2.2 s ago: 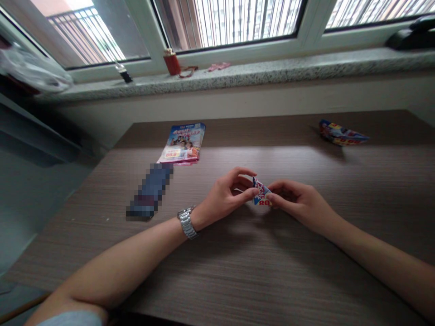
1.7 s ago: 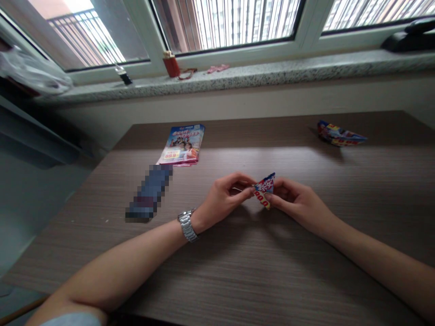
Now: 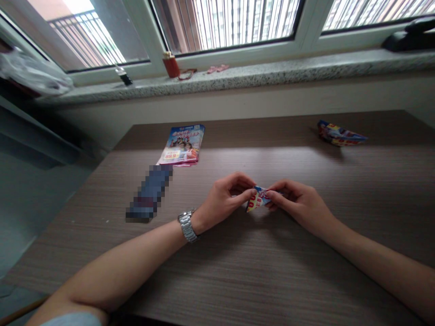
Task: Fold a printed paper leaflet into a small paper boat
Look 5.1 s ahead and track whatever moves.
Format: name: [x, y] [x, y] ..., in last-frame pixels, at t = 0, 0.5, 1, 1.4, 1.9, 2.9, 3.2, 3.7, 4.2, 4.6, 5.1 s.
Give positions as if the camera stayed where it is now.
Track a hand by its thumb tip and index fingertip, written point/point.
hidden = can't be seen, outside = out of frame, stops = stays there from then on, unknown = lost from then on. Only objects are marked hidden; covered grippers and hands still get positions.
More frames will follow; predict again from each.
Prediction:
left hand: [258, 194]/[256, 187] [259, 195]/[255, 191] [258, 193]/[257, 193] [250, 190]/[249, 186] [250, 191]/[250, 187] [251, 189]/[249, 186] [254, 193]/[254, 190] [255, 195]/[255, 192] [259, 195]/[260, 192] [258, 196]/[258, 195] [262, 200]/[261, 200]
right hand: [265, 195]/[267, 197] [266, 196]/[267, 198] [267, 199]/[266, 199] [272, 192]/[272, 189] [273, 192]/[274, 191] [276, 188]/[271, 192] [269, 194]/[266, 196] [269, 197]/[265, 201] [266, 199]/[263, 202] [266, 199]/[264, 202] [268, 198]/[268, 200]

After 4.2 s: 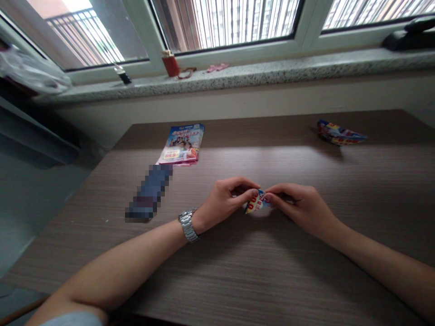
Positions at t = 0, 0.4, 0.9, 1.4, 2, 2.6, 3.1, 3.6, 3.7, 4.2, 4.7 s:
small folded colorful paper leaflet: [258, 202] [258, 198] [262, 202] [268, 192] [267, 197] [267, 193] [269, 192] [269, 194] [269, 193] [271, 192] [269, 197]
left hand: [259, 194]/[260, 191] [258, 195]/[258, 194] [262, 199]/[261, 198] [262, 198]/[261, 195] [261, 197]/[258, 200] [261, 198]/[259, 193] [259, 193]/[259, 191] [258, 193]/[259, 195] [257, 189]/[259, 193] [257, 189]/[252, 191] [256, 189]/[252, 195]
right hand: [266, 198]/[263, 200] [266, 197]/[264, 201] [268, 196]/[268, 199] [273, 189]/[273, 192] [270, 192]/[271, 196] [271, 188]/[270, 192] [273, 188]/[271, 191] [273, 189]/[272, 193] [273, 187]/[272, 192] [274, 185]/[274, 191] [271, 190]/[271, 194]

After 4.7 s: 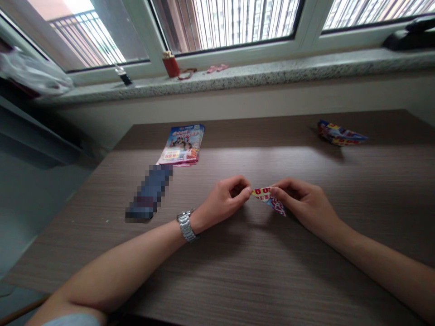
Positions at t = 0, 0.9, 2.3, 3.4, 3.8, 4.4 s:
left hand: [256, 190]/[252, 196] [258, 197]/[256, 200] [260, 198]/[257, 197] [259, 202]/[260, 204] [257, 199]/[259, 202] [261, 203]/[259, 199]
right hand: [271, 191]/[271, 195] [269, 192]/[265, 198] [272, 200]/[266, 198] [269, 201]/[266, 203] [270, 200]/[263, 198] [269, 201]/[266, 203]

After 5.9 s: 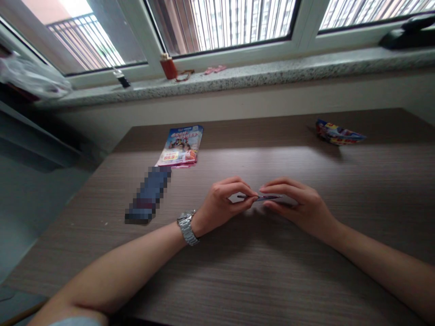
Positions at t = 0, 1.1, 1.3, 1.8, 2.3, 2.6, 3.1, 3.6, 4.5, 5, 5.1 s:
small folded colorful paper leaflet: [262, 197] [260, 189] [261, 188] [260, 188] [260, 187] [259, 190] [259, 189] [263, 195] [262, 193] stops
left hand: [255, 201]/[256, 200] [250, 194]/[251, 190] [249, 195]/[252, 189] [248, 194]/[251, 189] [248, 195]/[254, 189] [250, 199]/[254, 192] [248, 194]/[252, 191] [257, 203]/[261, 196] [262, 206]/[264, 191] [257, 199]/[262, 185] [257, 198]/[260, 185]
right hand: [269, 203]/[262, 194] [274, 190]/[270, 188] [276, 190]/[273, 189] [272, 190]/[270, 187] [271, 190]/[267, 185] [272, 191]/[269, 187] [271, 196]/[267, 185] [272, 197]/[267, 198] [268, 202]/[263, 186] [273, 198]/[267, 195] [274, 198]/[263, 196]

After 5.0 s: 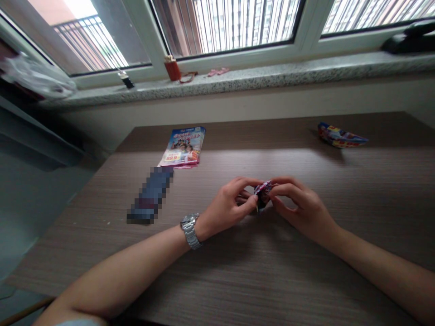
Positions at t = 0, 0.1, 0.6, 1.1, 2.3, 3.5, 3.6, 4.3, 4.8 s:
small folded colorful paper leaflet: [263, 194] [262, 194] [262, 197] [263, 193] [258, 204] [262, 196] [264, 197] [264, 199] [264, 202]
left hand: [260, 200]/[264, 187] [260, 199]/[263, 187] [257, 198]/[263, 187] [255, 197]/[265, 187] [264, 199]/[262, 196] [261, 198]/[257, 198] [263, 201]/[261, 199] [261, 200]/[259, 202] [263, 202]/[261, 204]
right hand: [275, 200]/[270, 197] [277, 200]/[266, 198] [271, 209]/[264, 203] [272, 204]/[270, 198] [265, 208]/[268, 198] [267, 200]/[264, 198] [266, 201]/[263, 200] stops

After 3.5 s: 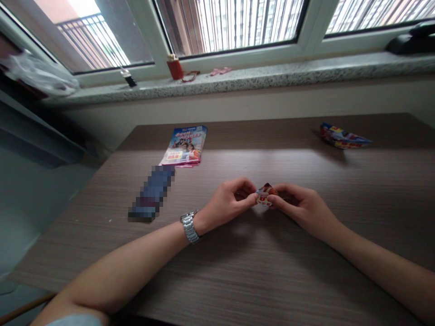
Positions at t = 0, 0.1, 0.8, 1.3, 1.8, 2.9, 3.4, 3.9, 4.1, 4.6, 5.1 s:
left hand: [263, 197]/[258, 197] [264, 200]/[262, 199] [263, 200]/[260, 202] [264, 202]/[262, 204] [263, 195]/[259, 196] [262, 200]/[256, 195] [260, 198]/[259, 198] [262, 200]/[264, 196] [262, 199]/[263, 197] [254, 186]/[253, 184] [262, 200]/[263, 195]
right hand: [269, 199]/[265, 198] [268, 200]/[265, 200] [270, 200]/[267, 204] [269, 202]/[264, 203] [266, 204]/[262, 201] [268, 202]/[264, 202] [271, 201]/[268, 200] [272, 199]/[266, 198] [272, 199]/[264, 197] [278, 189]/[272, 186] [275, 194]/[268, 190]

